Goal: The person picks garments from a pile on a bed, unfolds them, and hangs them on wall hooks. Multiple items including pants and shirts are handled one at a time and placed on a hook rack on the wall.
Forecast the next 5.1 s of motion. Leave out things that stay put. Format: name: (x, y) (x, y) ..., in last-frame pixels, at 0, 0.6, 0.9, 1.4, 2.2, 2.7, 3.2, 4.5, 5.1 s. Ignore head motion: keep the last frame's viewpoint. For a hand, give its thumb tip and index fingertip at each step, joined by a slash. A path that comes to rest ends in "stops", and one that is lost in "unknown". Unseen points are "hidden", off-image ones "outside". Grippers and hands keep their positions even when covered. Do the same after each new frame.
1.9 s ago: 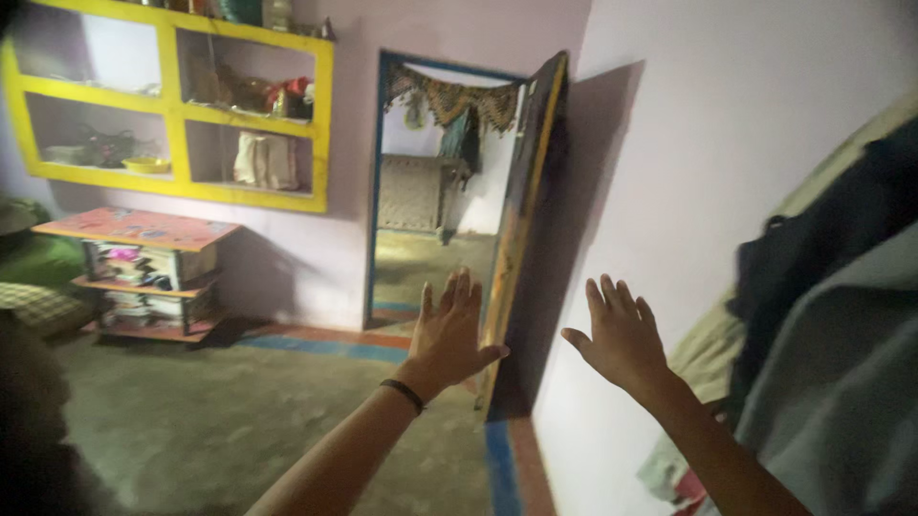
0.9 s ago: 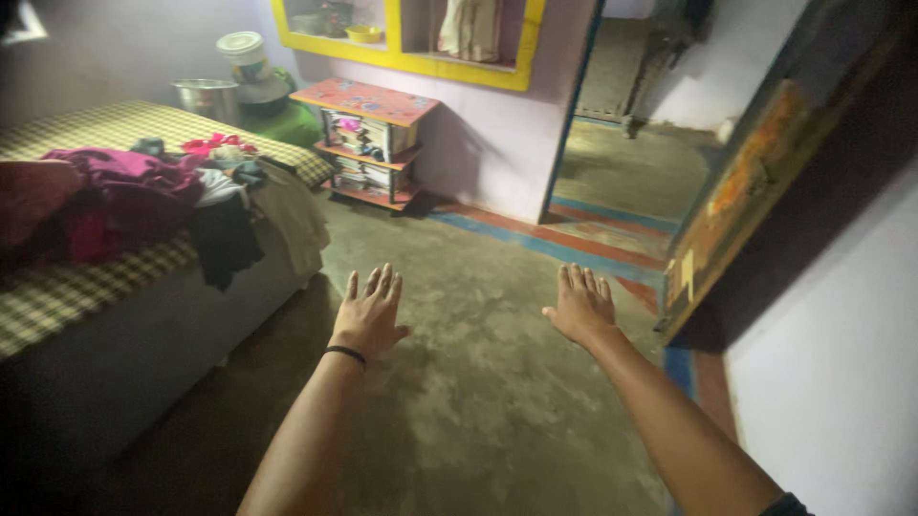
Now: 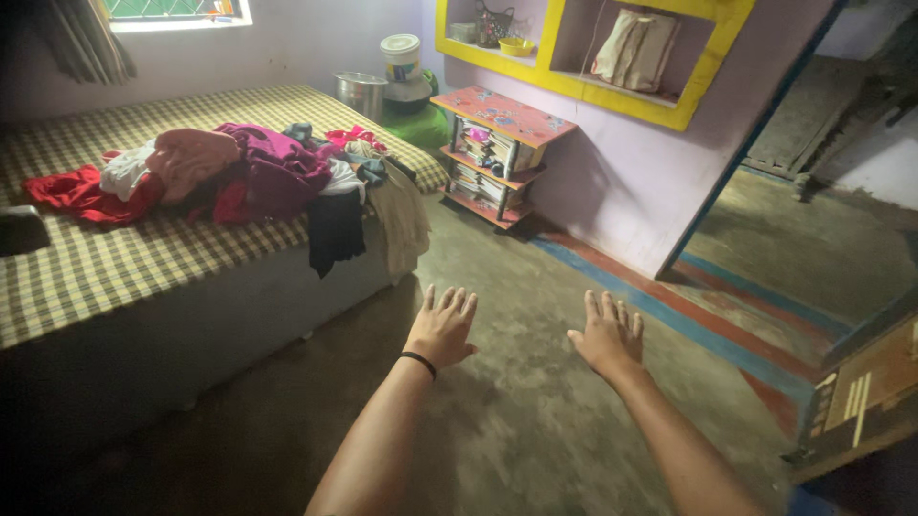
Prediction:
left hand: (472, 352)/(471, 294) (394, 267)/(390, 215) (362, 244)/(354, 197) (337, 214)/(328, 170) (338, 191)/(335, 158) (333, 168)/(337, 143) (337, 166)/(339, 142) (359, 162)/(355, 140) (360, 165)/(355, 141)
right hand: (571, 335)/(593, 292) (499, 265)/(522, 229) (452, 242)/(471, 205) (418, 202)/(434, 170) (402, 177)/(415, 150) (398, 159)/(413, 137) (391, 168)/(406, 148) (385, 162)/(395, 146) (383, 170)/(393, 152)

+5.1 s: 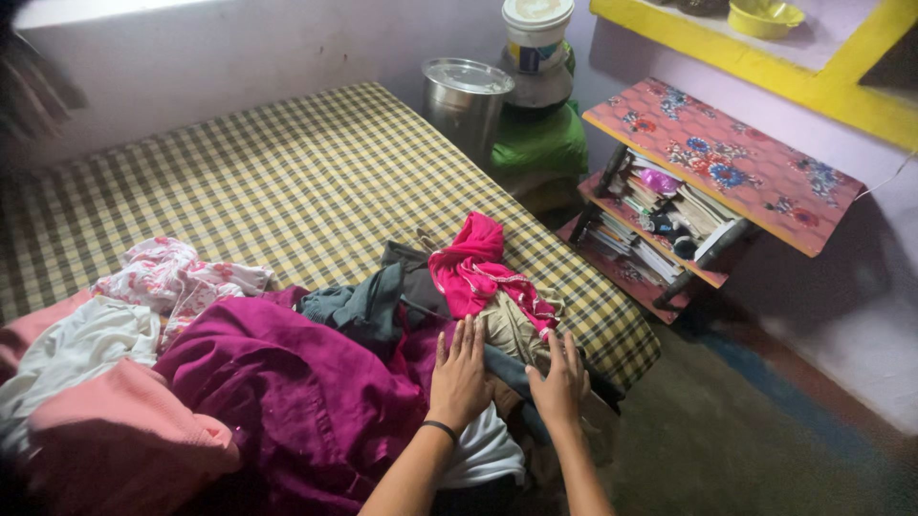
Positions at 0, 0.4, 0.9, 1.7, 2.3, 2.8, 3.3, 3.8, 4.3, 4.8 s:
dark teal pants: (361, 311) (361, 311) (361, 311) (370, 298) (407, 315) (410, 311) (456, 299) (449, 306) (555, 311) (608, 351)
left hand: (486, 379)/(477, 320) (472, 395)/(457, 339) (468, 402)/(449, 353) (381, 321)/(378, 310) (516, 271)/(521, 255) (470, 317)/(458, 280) (410, 276)/(418, 256) (537, 253)/(557, 225) (542, 324)/(535, 261) (551, 362)/(545, 299)
right hand: (527, 369)/(552, 331) (522, 369)/(540, 337) (521, 381)/(529, 363) (501, 361)/(509, 343) (483, 315)/(501, 279) (508, 294)/(507, 284) (551, 269)/(545, 263) (510, 281)/(546, 243) (667, 267)/(669, 257) (751, 304)/(747, 295)

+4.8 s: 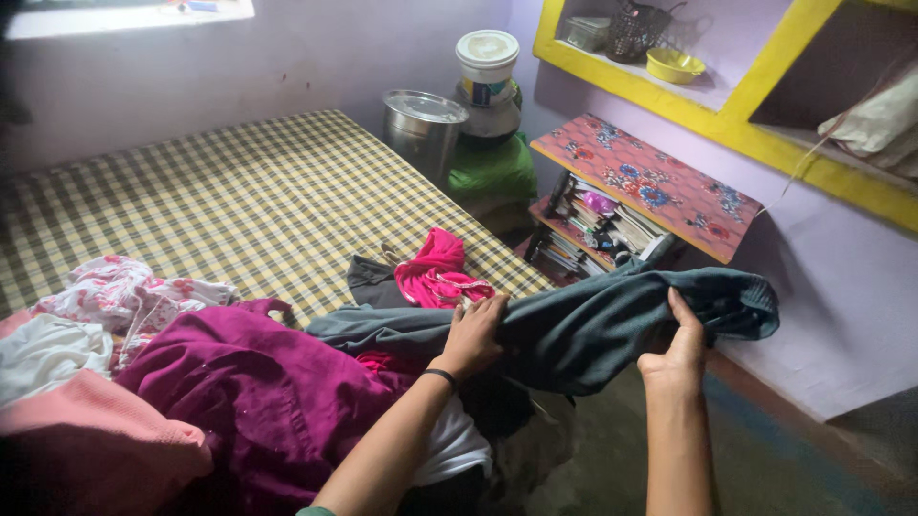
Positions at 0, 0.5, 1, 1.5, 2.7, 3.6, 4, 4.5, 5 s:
dark teal pants: (559, 333) (618, 359) (661, 393) (630, 427) outside outside outside outside outside
left hand: (513, 351)/(506, 295) (557, 332)/(561, 323) (649, 352)/(643, 342) (807, 430)/(817, 407) (893, 458)/(861, 462) outside outside outside outside
right hand: (671, 288)/(668, 282) (775, 339)/(768, 333) (842, 418)/(888, 424) (917, 475)/outside (856, 498)/outside outside outside outside outside

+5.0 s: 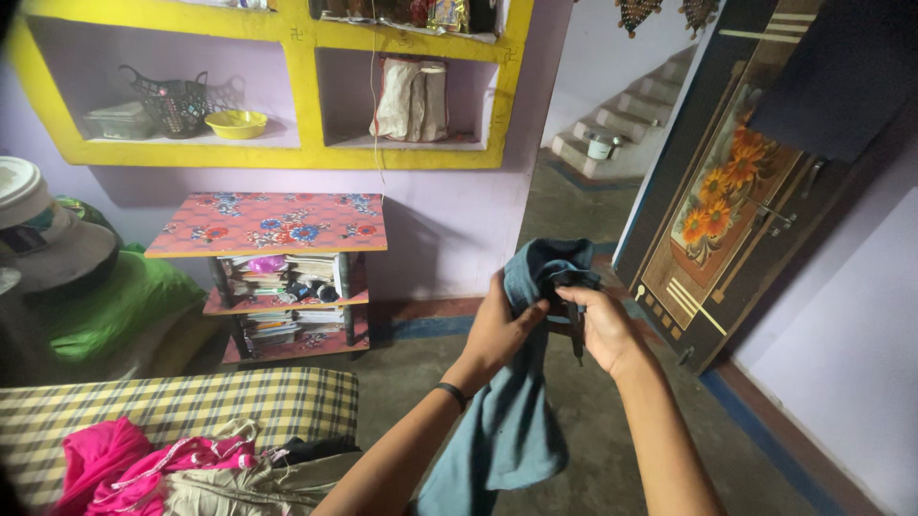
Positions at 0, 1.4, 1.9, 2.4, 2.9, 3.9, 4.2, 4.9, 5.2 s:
dark teal pants: (509, 401) (475, 423) (484, 395) (487, 393) (467, 426) (490, 386) (494, 386) (538, 360) (573, 369)
left hand: (546, 300)/(512, 267) (497, 309)/(482, 304) (499, 293)/(480, 306) (472, 291)/(479, 298) (514, 315)/(521, 308) (503, 303)/(482, 283) (502, 273)/(491, 256) (566, 201)/(578, 143) (602, 199)/(617, 133)
right hand: (562, 287)/(554, 282) (514, 306)/(505, 303) (516, 279)/(508, 272) (511, 282)/(505, 280) (503, 286)/(496, 303) (518, 284)/(508, 265) (531, 267)/(527, 255) (622, 199)/(614, 138) (673, 202)/(659, 124)

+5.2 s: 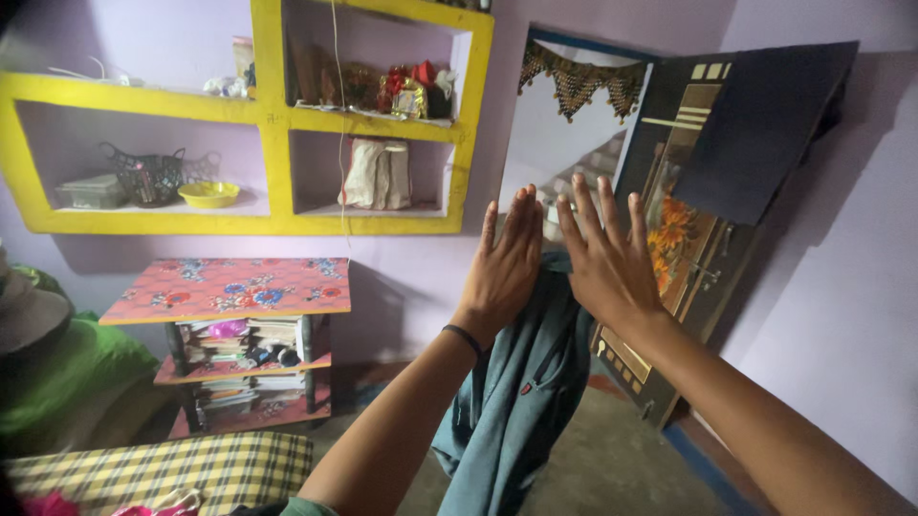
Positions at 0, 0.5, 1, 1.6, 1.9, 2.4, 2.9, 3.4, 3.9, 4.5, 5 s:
dark teal pants: (516, 394) (592, 399) (665, 444) (730, 473) (770, 480) outside outside outside outside outside outside
left hand: (530, 252)/(536, 201) (591, 256)/(594, 201) (642, 288)/(630, 238) (700, 306)/(687, 252) (750, 306)/(743, 249) (884, 289)/(880, 235) outside outside outside outside outside
right hand: (583, 252)/(563, 195) (651, 254)/(642, 185) (696, 302)/(721, 214) (759, 321)/(814, 215) (795, 317)/(868, 212) outside outside outside outside outside outside

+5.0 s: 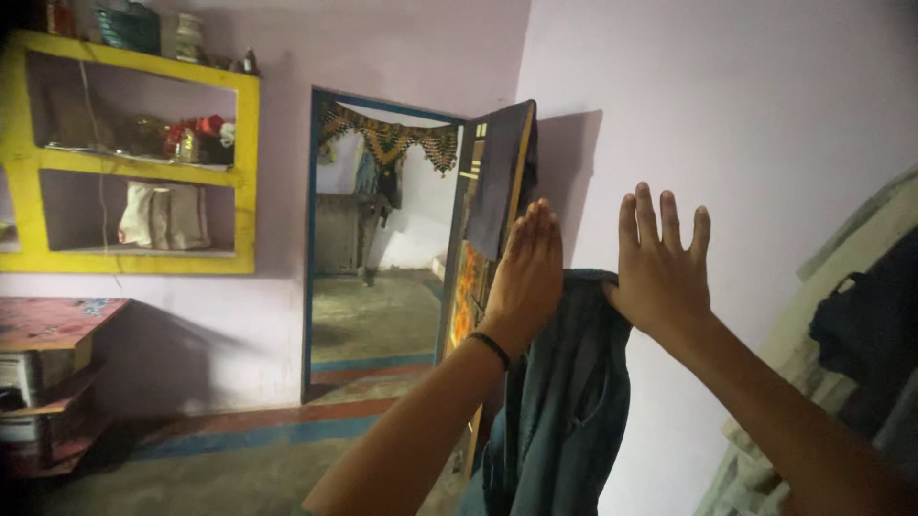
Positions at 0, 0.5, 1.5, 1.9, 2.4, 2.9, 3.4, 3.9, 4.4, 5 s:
dark teal pants: (556, 401) (600, 403) (863, 385) outside outside outside outside outside outside outside
left hand: (550, 261)/(546, 213) (628, 240)/(631, 189) (906, 236)/(874, 235) outside outside outside outside outside outside outside
right hand: (605, 289)/(632, 198) (689, 274)/(716, 179) outside/(913, 239) outside outside outside outside outside outside outside

